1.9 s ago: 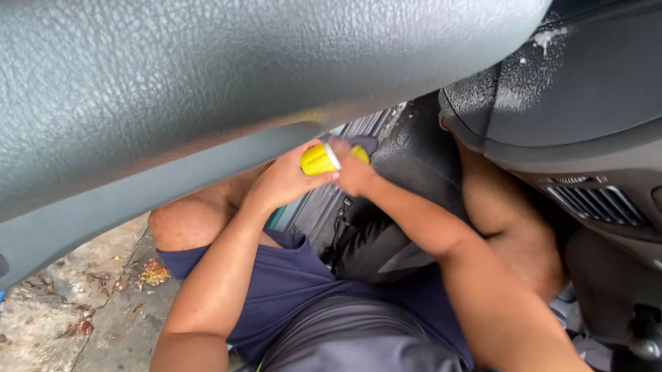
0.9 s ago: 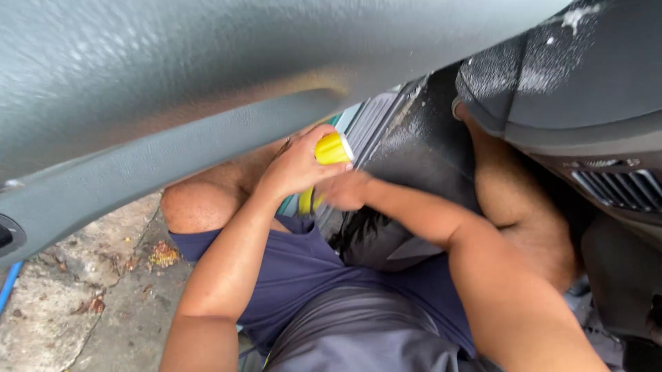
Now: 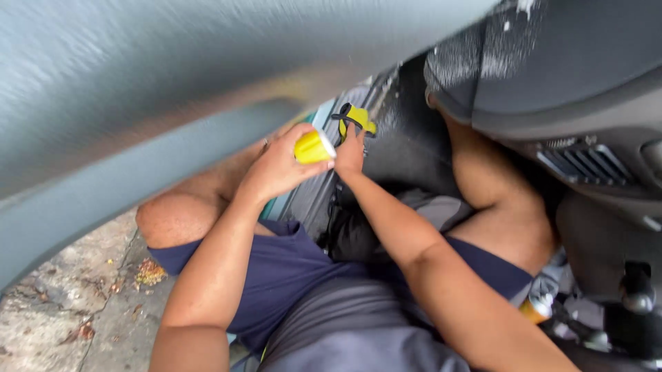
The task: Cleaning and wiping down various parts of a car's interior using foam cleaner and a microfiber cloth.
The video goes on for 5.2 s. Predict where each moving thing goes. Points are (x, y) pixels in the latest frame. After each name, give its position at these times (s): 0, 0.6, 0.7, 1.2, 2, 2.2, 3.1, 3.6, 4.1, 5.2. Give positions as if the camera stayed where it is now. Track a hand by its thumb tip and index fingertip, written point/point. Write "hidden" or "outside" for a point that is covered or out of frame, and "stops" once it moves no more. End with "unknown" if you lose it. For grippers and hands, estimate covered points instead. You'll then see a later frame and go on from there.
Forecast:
yellow can cap with white brush: (313, 148) (322, 145) (322, 144) (327, 147) (325, 149) (326, 148) (328, 143) (329, 145) (327, 145) (324, 148)
gray and yellow microfiber cloth: (356, 120) (364, 131) (363, 127) (366, 122) (366, 126) (367, 139) (353, 140) (362, 161) (366, 115) (390, 127)
left hand: (330, 168)/(313, 132) (338, 163)/(322, 129) (339, 164)/(321, 131) (344, 167)/(328, 136) (343, 168)/(328, 137) (344, 168)/(327, 138) (345, 163)/(327, 130) (344, 163)/(329, 131) (345, 164)/(327, 129) (340, 169)/(323, 132)
right hand: (350, 138)/(358, 117) (368, 94)/(370, 94) (362, 95)/(366, 91) (364, 91)/(360, 91) (364, 93)/(362, 96) (357, 100)/(361, 109) (349, 105)/(350, 109) (340, 138)/(345, 142) (365, 80)/(372, 76) (396, 119)/(390, 119)

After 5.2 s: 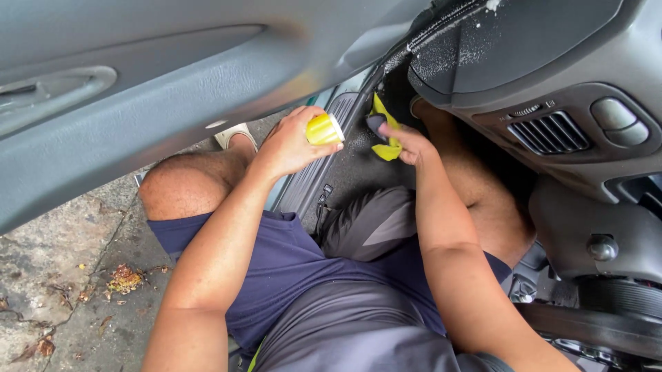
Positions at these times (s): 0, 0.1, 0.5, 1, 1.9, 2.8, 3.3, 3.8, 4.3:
gray and yellow microfiber cloth: (382, 128) (380, 138) (386, 128) (394, 98) (340, 173) (361, 144) (366, 115) stops
right hand: (387, 120)/(382, 121) (382, 134)/(379, 125) (398, 117)/(392, 117) (411, 112)/(413, 104) (334, 136)/(333, 140) (364, 96)/(362, 110) (366, 83)/(363, 86) stops

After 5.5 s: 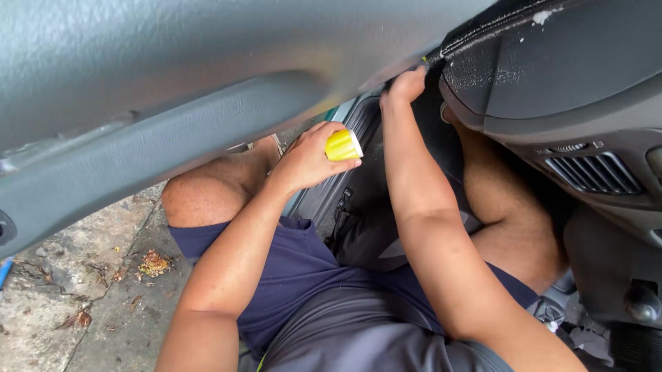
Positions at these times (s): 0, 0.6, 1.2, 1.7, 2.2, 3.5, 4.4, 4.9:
yellow can cap with white brush: (343, 146) (347, 145) (379, 176) (433, 189) (446, 182) (432, 184) (436, 176) (438, 179)
gray and yellow microfiber cloth: (419, 65) (418, 66) (399, 173) (382, 163) (399, 118) (483, 48) (475, 46) outside
left hand: (358, 164)/(344, 128) (362, 165)/(347, 127) (368, 166)/(391, 155) (444, 196)/(431, 166) (405, 114)/(411, 115) (524, 67)/(550, 14) (476, 54)/(476, 36) outside
right hand: (419, 60)/(406, 60) (428, 66)/(421, 53) (420, 166)/(405, 148) (425, 208)/(431, 173) (432, 197)/(441, 176) (428, 194)/(428, 179) (434, 189)/(432, 175) (436, 189)/(432, 176)

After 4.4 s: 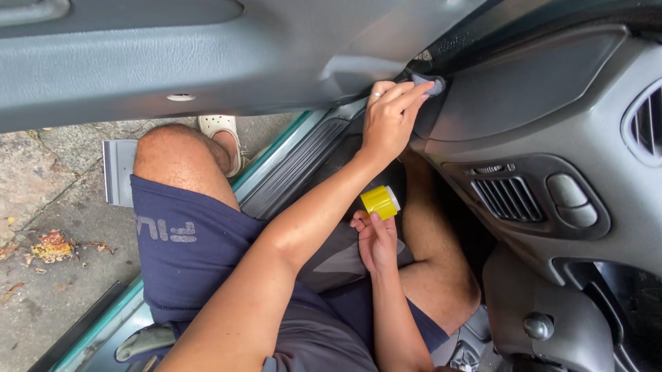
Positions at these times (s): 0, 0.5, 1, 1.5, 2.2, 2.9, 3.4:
gray and yellow microfiber cloth: (426, 87) (488, 29) (452, 46) (437, 84) (415, 76) (406, 91) (433, 104)
left hand: (426, 93)/(428, 79) (484, 54)/(497, 16) (447, 79)/(464, 57) (433, 110)/(435, 85) (396, 87)/(397, 86) (405, 101)/(412, 84) (427, 132)/(437, 116)

